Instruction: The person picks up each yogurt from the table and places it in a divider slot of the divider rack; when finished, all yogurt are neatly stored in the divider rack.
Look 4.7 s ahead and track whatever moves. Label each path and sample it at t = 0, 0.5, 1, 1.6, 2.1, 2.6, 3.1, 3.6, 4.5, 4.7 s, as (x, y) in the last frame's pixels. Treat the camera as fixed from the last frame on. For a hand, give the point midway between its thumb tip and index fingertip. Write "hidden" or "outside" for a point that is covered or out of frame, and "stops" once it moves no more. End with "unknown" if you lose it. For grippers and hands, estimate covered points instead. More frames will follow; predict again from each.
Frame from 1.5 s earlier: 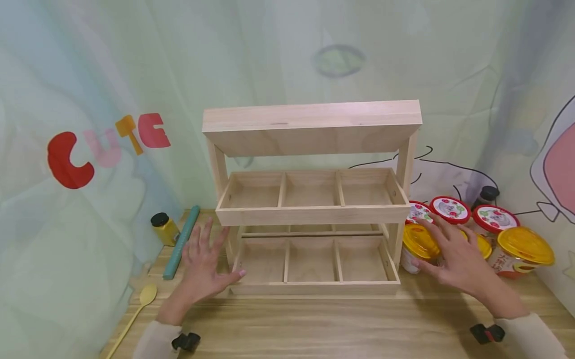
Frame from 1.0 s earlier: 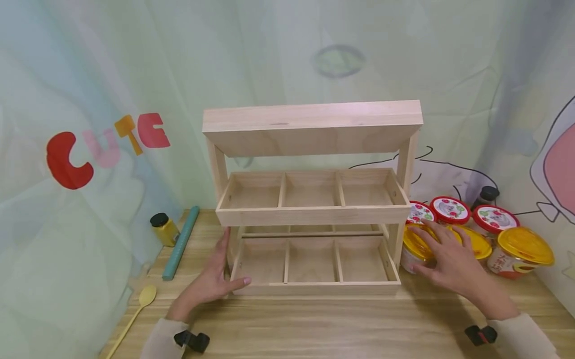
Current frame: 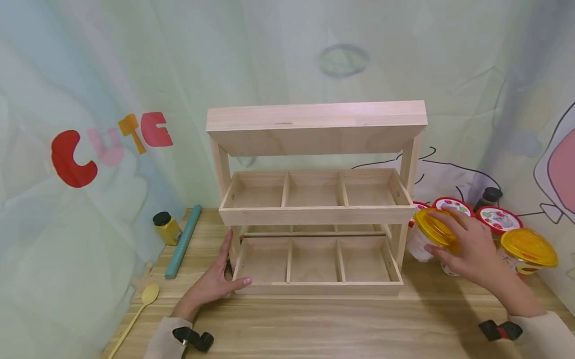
yellow-lidded yogurt cup: (430, 234) (440, 221) (447, 204) (449, 184) (434, 172) (407, 169) (389, 171) (363, 176) (318, 205) (307, 216)
right hand: (415, 233) (425, 221) (431, 205) (431, 185) (416, 174) (391, 170) (373, 170) (347, 175) (303, 205) (292, 215)

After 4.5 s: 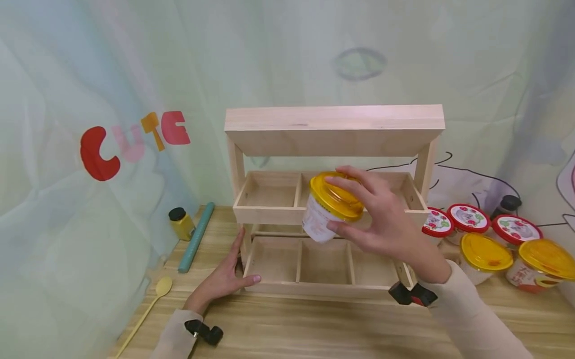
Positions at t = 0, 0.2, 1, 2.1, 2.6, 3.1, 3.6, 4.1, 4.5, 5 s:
yellow-lidded yogurt cup: (331, 205) (319, 216) (295, 240) (279, 257) stops
right hand: (316, 205) (305, 215) (279, 245) (263, 261) (258, 264) (284, 262) (320, 264) (360, 263) (392, 254) (439, 244)

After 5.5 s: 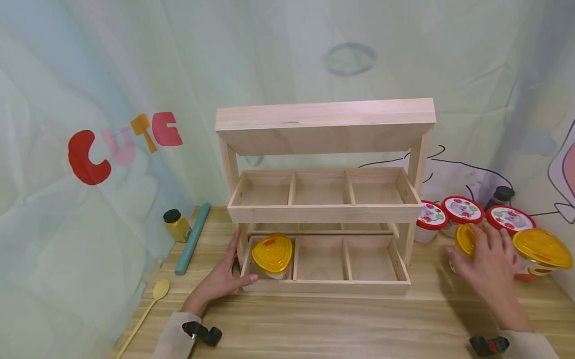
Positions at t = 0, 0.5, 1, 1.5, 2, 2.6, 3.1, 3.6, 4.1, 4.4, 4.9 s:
yellow-lidded yogurt cup: (474, 250) (474, 249) (482, 235) (479, 222) (470, 220) (438, 227) (403, 233) (375, 243) (355, 249) (345, 252) (335, 254)
right hand: (447, 237) (450, 239) (462, 223) (458, 210) (448, 211) (415, 222) (383, 228) (354, 237) (333, 245) (326, 249) (314, 253)

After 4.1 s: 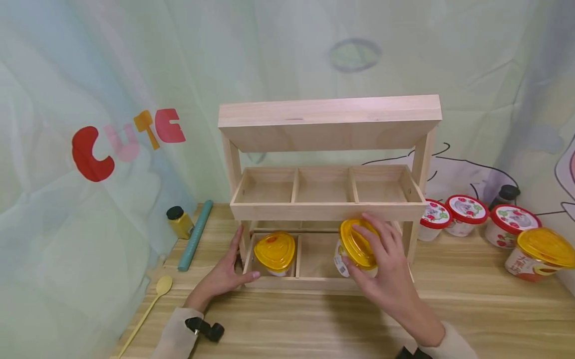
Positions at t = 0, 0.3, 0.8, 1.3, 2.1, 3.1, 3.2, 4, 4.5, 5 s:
yellow-lidded yogurt cup: (358, 247) (348, 250) (338, 252) (328, 252) stops
right hand: (336, 243) (329, 247) (316, 251) (306, 251) (315, 252) (369, 248) (379, 248) (435, 245) (463, 237) (487, 237)

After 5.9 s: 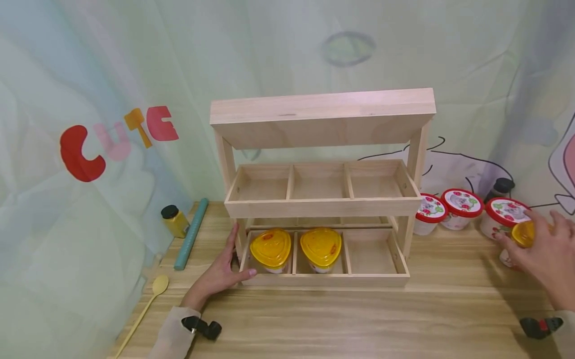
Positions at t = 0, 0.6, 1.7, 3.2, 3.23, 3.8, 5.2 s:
yellow-lidded peach yogurt cup: (531, 245) (529, 244) (520, 237) (483, 235) (482, 235) (464, 239) (412, 245)
right hand: (503, 218) (501, 224) (494, 221) (451, 226) (451, 226) (434, 233) (386, 243)

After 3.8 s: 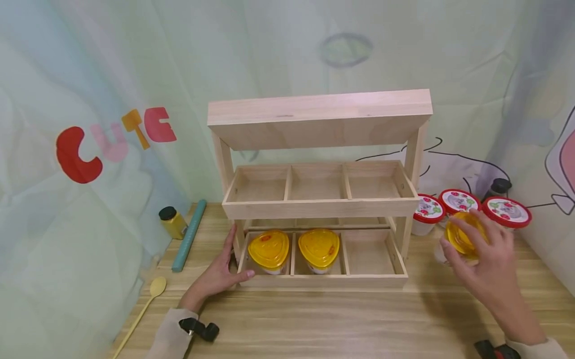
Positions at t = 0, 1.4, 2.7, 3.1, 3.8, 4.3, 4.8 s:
yellow-lidded peach yogurt cup: (462, 239) (410, 245) (374, 243) stops
right hand: (432, 234) (384, 243) (347, 241) (342, 243) (364, 241) (392, 238) (404, 224)

